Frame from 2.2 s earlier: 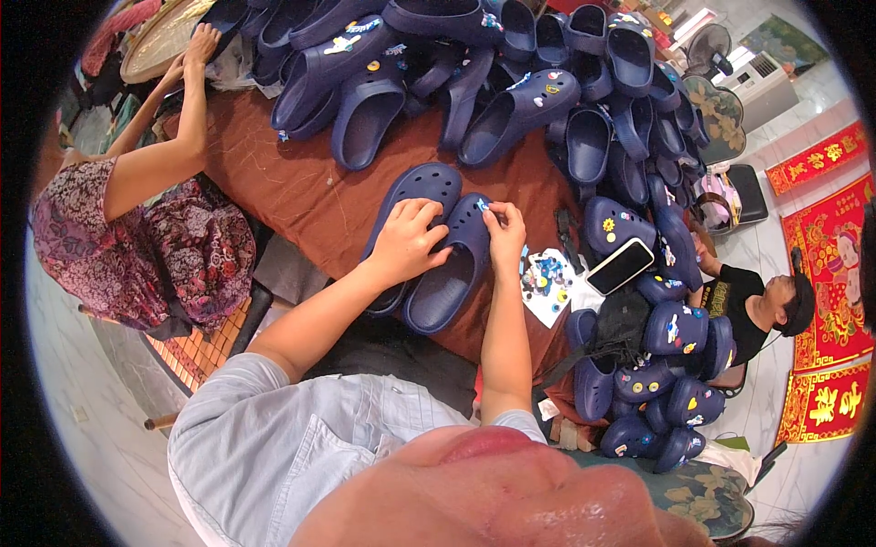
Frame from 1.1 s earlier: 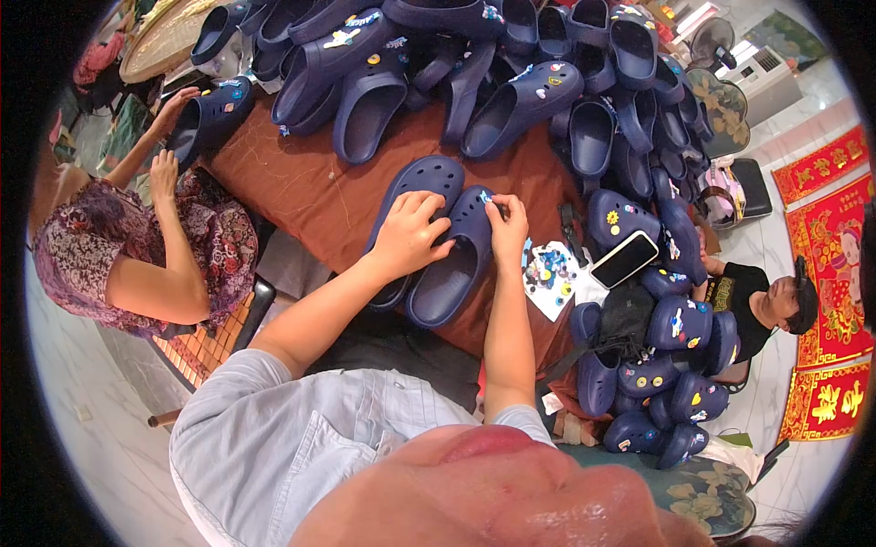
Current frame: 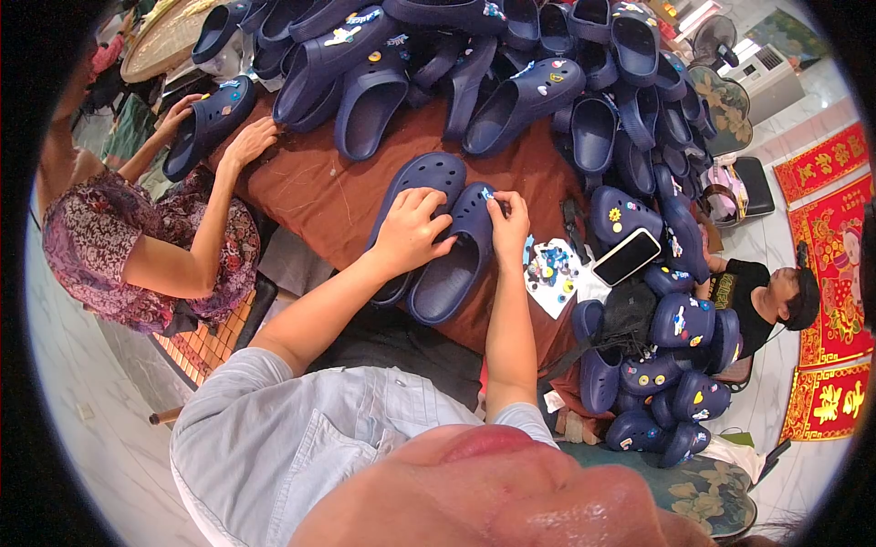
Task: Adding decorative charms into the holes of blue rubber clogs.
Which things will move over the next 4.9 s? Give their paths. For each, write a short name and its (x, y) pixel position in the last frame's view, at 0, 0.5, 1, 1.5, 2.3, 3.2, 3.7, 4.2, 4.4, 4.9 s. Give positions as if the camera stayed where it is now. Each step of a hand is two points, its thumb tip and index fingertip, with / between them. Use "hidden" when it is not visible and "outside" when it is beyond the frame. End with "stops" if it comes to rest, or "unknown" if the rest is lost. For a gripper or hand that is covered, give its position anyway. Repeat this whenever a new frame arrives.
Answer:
blue Alice banner charm: (528, 249) (528, 249) (528, 249) (528, 249) (528, 249) (531, 239) (528, 198) (442, 162) stops

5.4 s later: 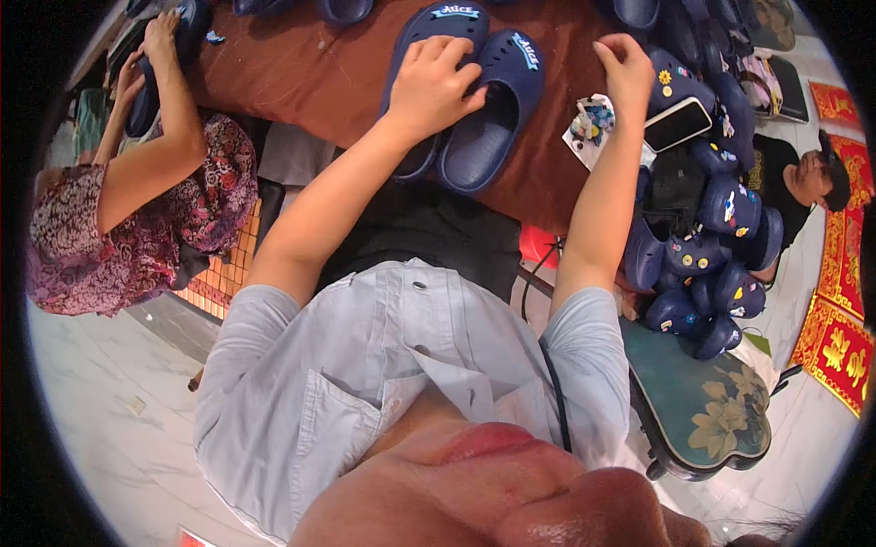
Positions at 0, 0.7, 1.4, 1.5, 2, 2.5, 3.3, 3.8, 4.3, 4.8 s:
right hand: (594, 45)/(599, 43) (595, 98)/(603, 95) (577, 123)/(570, 120) (575, 123)/(568, 116) (528, 92)/(529, 86) (521, 94)/(535, 89) (520, 92)/(522, 83) (536, 118)/(532, 92) (531, 111)/(525, 88) (533, 109)/(531, 91)

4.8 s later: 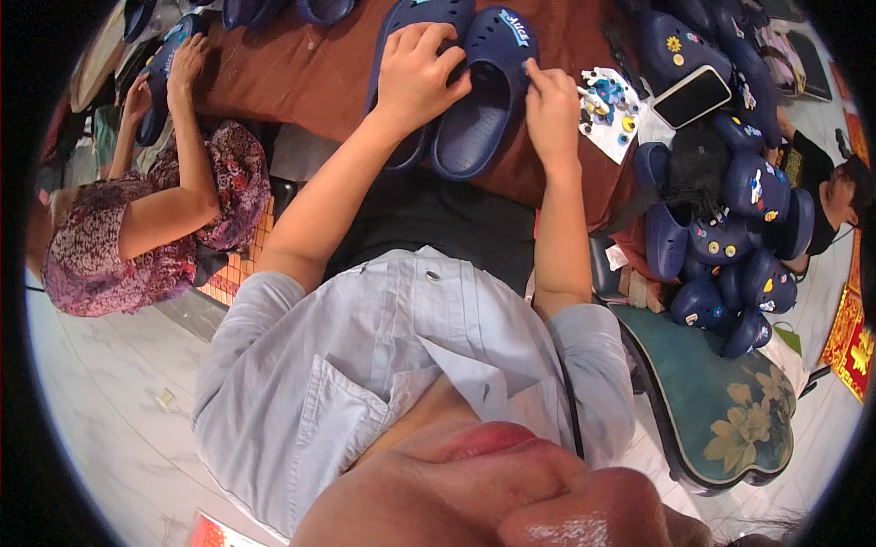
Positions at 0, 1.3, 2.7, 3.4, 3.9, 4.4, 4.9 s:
right hand: (533, 86)/(529, 67) (575, 101)/(570, 84) (520, 41)/(502, 30) (522, 45)/(502, 35) (634, 105)/(631, 91) (621, 147)/(621, 137) (635, 129)/(639, 117)

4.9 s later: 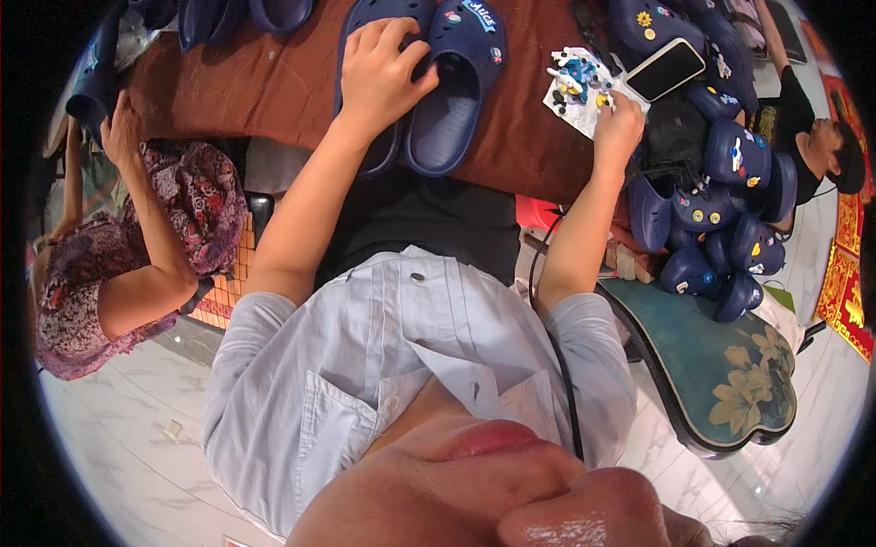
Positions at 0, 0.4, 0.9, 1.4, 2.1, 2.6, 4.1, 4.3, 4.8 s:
small red and white charm: hidden hidden (558, 83) (495, 65) (482, 66) (490, 65) hidden hidden hidden
right hand: (609, 108)/(612, 95) (558, 111)/(573, 106) (554, 93)/(563, 89) (491, 73)/(499, 68) (500, 93)/(485, 74) (507, 97)/(495, 79) (459, 35)/(449, 27) (464, 40)/(448, 36) (482, 43)/(453, 40)

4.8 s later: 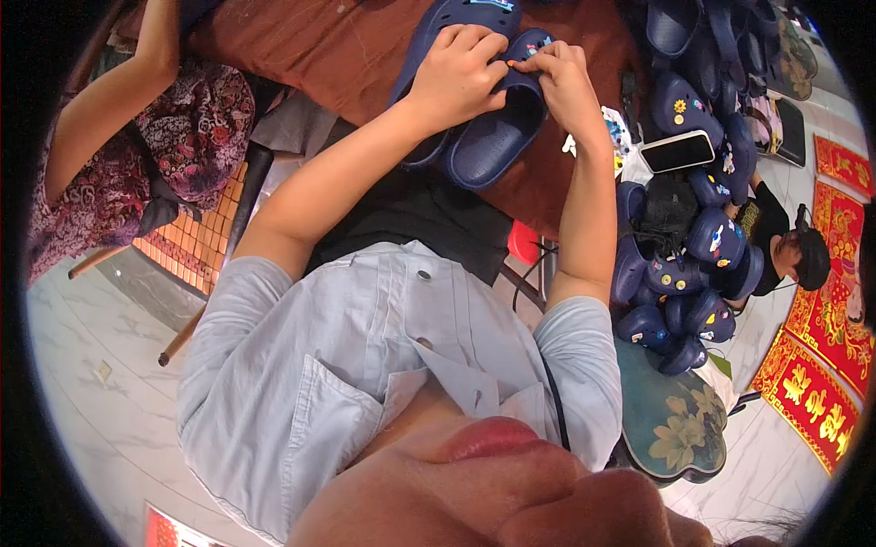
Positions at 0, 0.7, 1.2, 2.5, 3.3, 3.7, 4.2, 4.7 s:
left hand: (498, 90)/(498, 71) (491, 83)/(494, 71) (494, 85)/(497, 66) (445, 16)/(448, 7) (435, 20)/(437, 10) (424, 23)/(439, 13) (412, 24)/(441, 13) (408, 48)/(419, 24)
right hand: (543, 76)/(520, 64) (625, 180)/(632, 168) (625, 147)/(627, 145) (521, 46)/(534, 30) (465, 68)/(493, 40) (466, 66)/(493, 39) (465, 65)/(493, 38) (620, 125)/(627, 117)

